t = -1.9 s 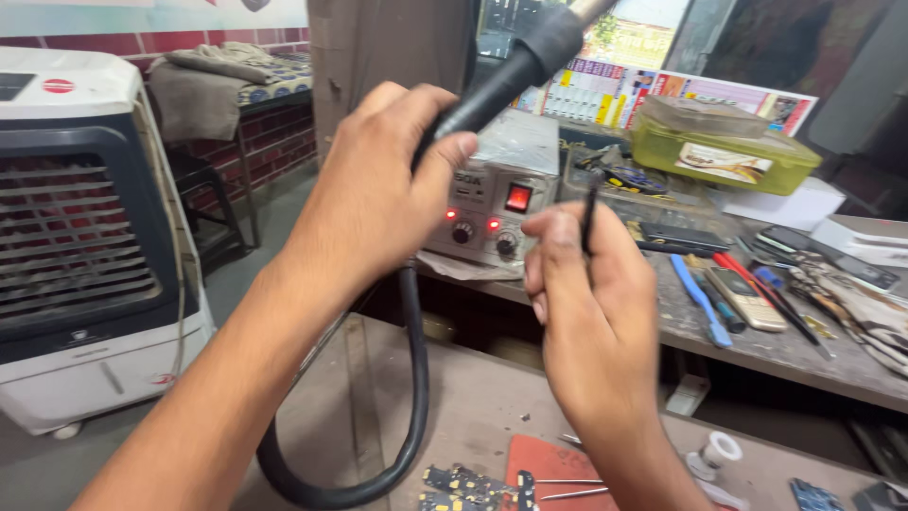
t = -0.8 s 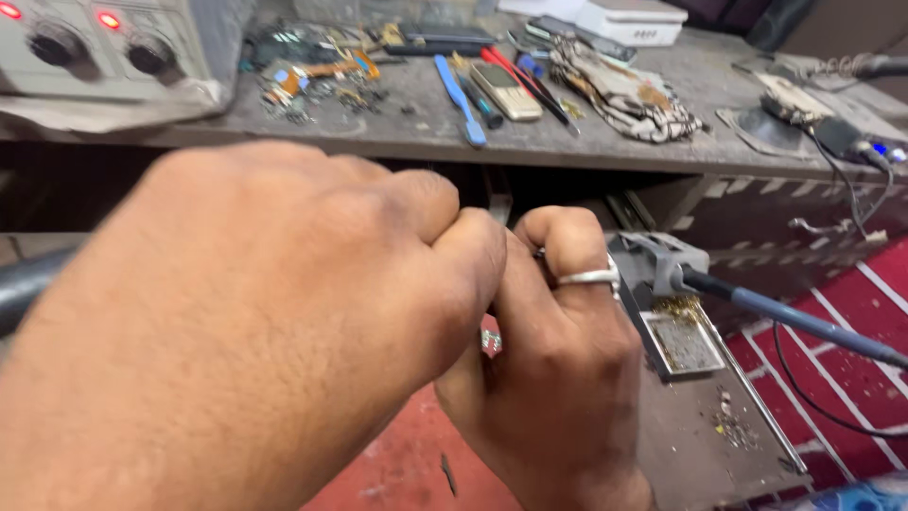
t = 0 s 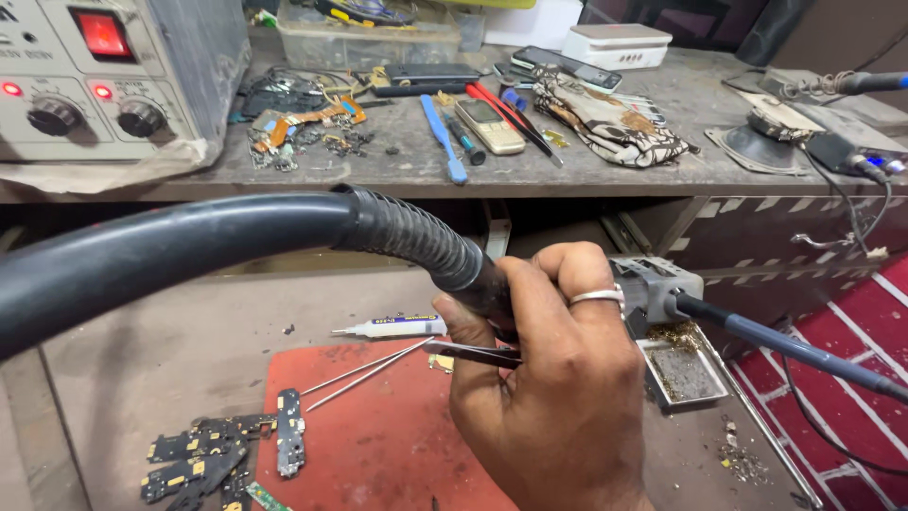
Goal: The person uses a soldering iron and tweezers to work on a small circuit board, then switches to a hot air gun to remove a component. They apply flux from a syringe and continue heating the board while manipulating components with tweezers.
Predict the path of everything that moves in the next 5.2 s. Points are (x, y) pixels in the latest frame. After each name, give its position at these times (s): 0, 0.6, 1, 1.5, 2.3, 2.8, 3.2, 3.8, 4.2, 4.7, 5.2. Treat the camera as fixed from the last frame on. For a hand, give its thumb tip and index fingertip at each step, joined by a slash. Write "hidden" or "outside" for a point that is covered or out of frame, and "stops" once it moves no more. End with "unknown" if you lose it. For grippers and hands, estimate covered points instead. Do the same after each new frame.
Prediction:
black hot air gun: (497, 295) (458, 260) (450, 319) (470, 271) (413, 227) (378, 229) (379, 219) (367, 224) (365, 218) (373, 218) (382, 222)
metal tweezers: (480, 355) (442, 320) (457, 381) (514, 317) (623, 302) (615, 328) (608, 339) (566, 322) (559, 331) (540, 310) (552, 317)
left hand: (375, 253)/(414, 199) (351, 247)/(427, 166) (327, 269)/(412, 156) (405, 336)/(466, 193) (410, 214)/(419, 157) (374, 187)/(381, 119) (403, 240)/(374, 120) (387, 248)/(355, 147) (384, 238)/(347, 118) (401, 241)/(355, 106) (409, 247)/(360, 112)
right hand: (455, 304)/(497, 269) (414, 285)/(456, 257) (409, 325)/(452, 298) (425, 294)/(458, 257) (673, 249)/(573, 264) (631, 292)/(583, 318) (563, 329)/(558, 314) (532, 343)/(527, 327) (526, 350)/(527, 334) (521, 327)/(524, 307) (542, 327)/(542, 311)

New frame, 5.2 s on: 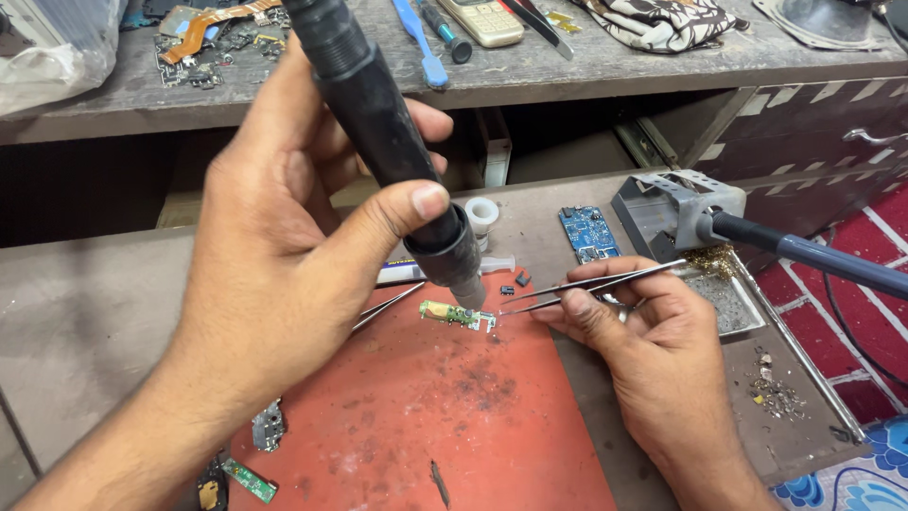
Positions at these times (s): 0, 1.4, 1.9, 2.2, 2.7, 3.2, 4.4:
black hot air gun: (397, 163) (361, 136) (368, 141) (364, 143) (351, 135) (354, 139) (379, 159)
metal tweezers: (593, 285) (480, 387) (486, 381) stops
flux syringe: (409, 271) (409, 271) (409, 271) (438, 264) (592, 232) (565, 207) (624, 270)
left hand: (431, 196)/(368, 10) (401, 164)/outside (404, 173)/outside (401, 169)/(336, 9) (393, 150)/(334, 31) (386, 158)/(318, 2) (411, 184)/outside
right hand: (576, 295)/(575, 276) (495, 398)/(498, 381) (507, 272)/(500, 241) (512, 253)/(515, 240) (698, 190)/(681, 171) (596, 141)/(636, 98) (602, 275)/(744, 192)

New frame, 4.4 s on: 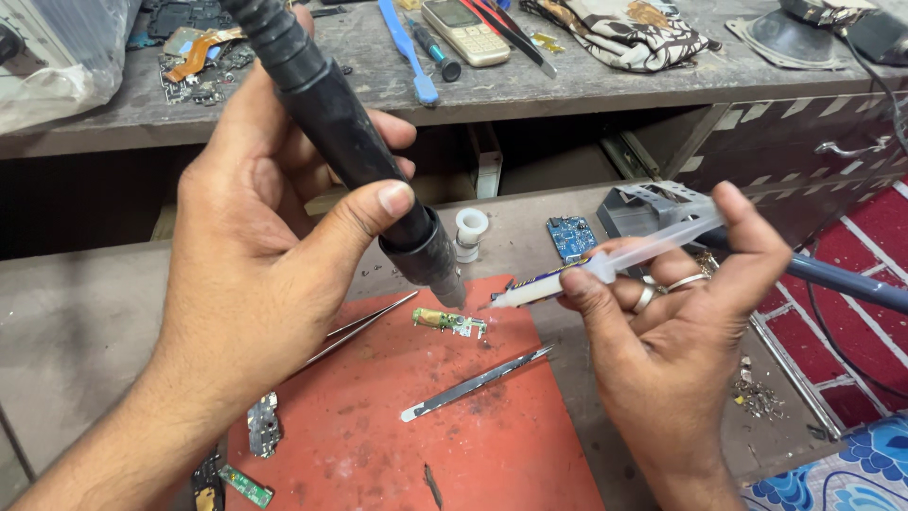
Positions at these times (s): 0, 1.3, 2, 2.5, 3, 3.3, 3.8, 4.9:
black hot air gun: (369, 170) (384, 186) (383, 187) (379, 183) (374, 177) (369, 178) (373, 179) (386, 188)
metal tweezers: (477, 382) (477, 382) (477, 382) (477, 382) (477, 382) (477, 382) (477, 382) (583, 301)
flux syringe: (596, 270) (587, 278) (585, 280) (592, 280) (596, 195) (484, 233) (506, 263) (506, 263)
left hand: (400, 193)/(311, 13) (419, 212)/(343, 44) (418, 214)/(340, 43) (411, 210)/(338, 44) (402, 205)/(317, 28) (403, 205)/(311, 26) (403, 204)/(312, 26) (420, 210)/(336, 33)
right hand: (584, 277)/(712, 197) (569, 285)/(698, 208) (567, 285)/(694, 209) (577, 282)/(699, 209) (569, 212)/(612, 160) (522, 246)/(489, 212) (538, 288)/(530, 275) (550, 312)/(554, 290)

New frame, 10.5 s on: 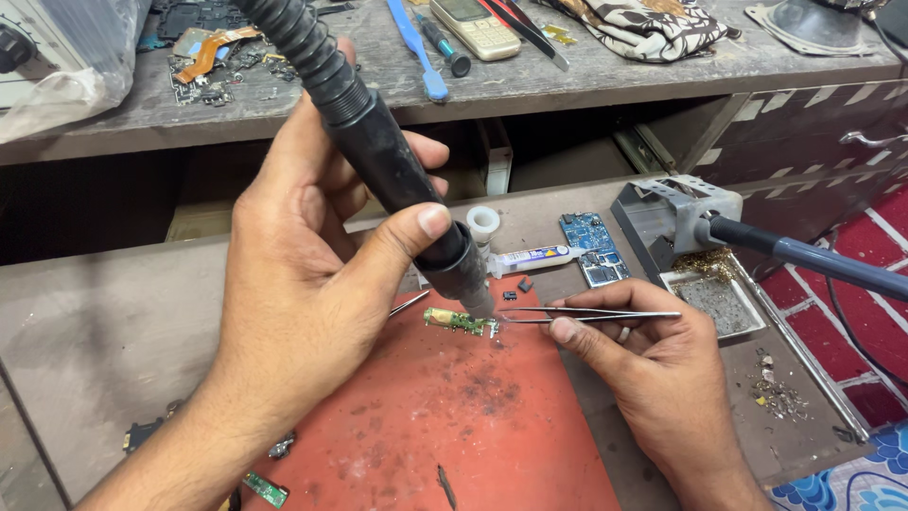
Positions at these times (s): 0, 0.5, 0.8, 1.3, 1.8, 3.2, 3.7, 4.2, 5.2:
left hand: (433, 218)/(350, 42) (440, 228)/(372, 71) (431, 219)/(349, 49) (442, 223)/(360, 52) (442, 222)/(370, 60) (442, 222)/(356, 56) (446, 223)/(370, 55) (451, 228)/(375, 65) (431, 217)/(339, 45)

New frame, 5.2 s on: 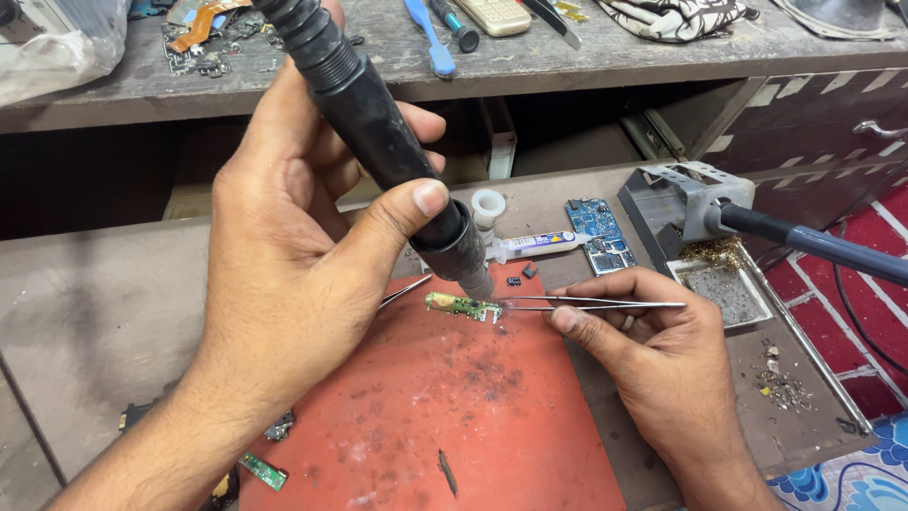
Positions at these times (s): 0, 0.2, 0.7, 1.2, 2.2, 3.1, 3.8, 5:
black hot air gun: (394, 165) (393, 165) (387, 160) (381, 157) (383, 160) (383, 158) (361, 146) (362, 150)
metal tweezers: (593, 304) (592, 304) (596, 303) (586, 307) (605, 294) (613, 293) (579, 300) (570, 307)
left hand: (431, 196)/(336, 6) (429, 193)/(339, 11) (422, 189)/(330, 4) (418, 181)/(331, 10) (418, 190)/(325, 6) (420, 184)/(322, 2) (401, 171)/(344, 26) (397, 174)/(338, 19)
right hand: (564, 318)/(566, 298) (563, 318)/(566, 298) (566, 316)/(569, 295) (555, 324)/(561, 300) (570, 307)/(575, 284) (580, 303)/(586, 279) (546, 315)/(554, 294) (536, 317)/(544, 304)

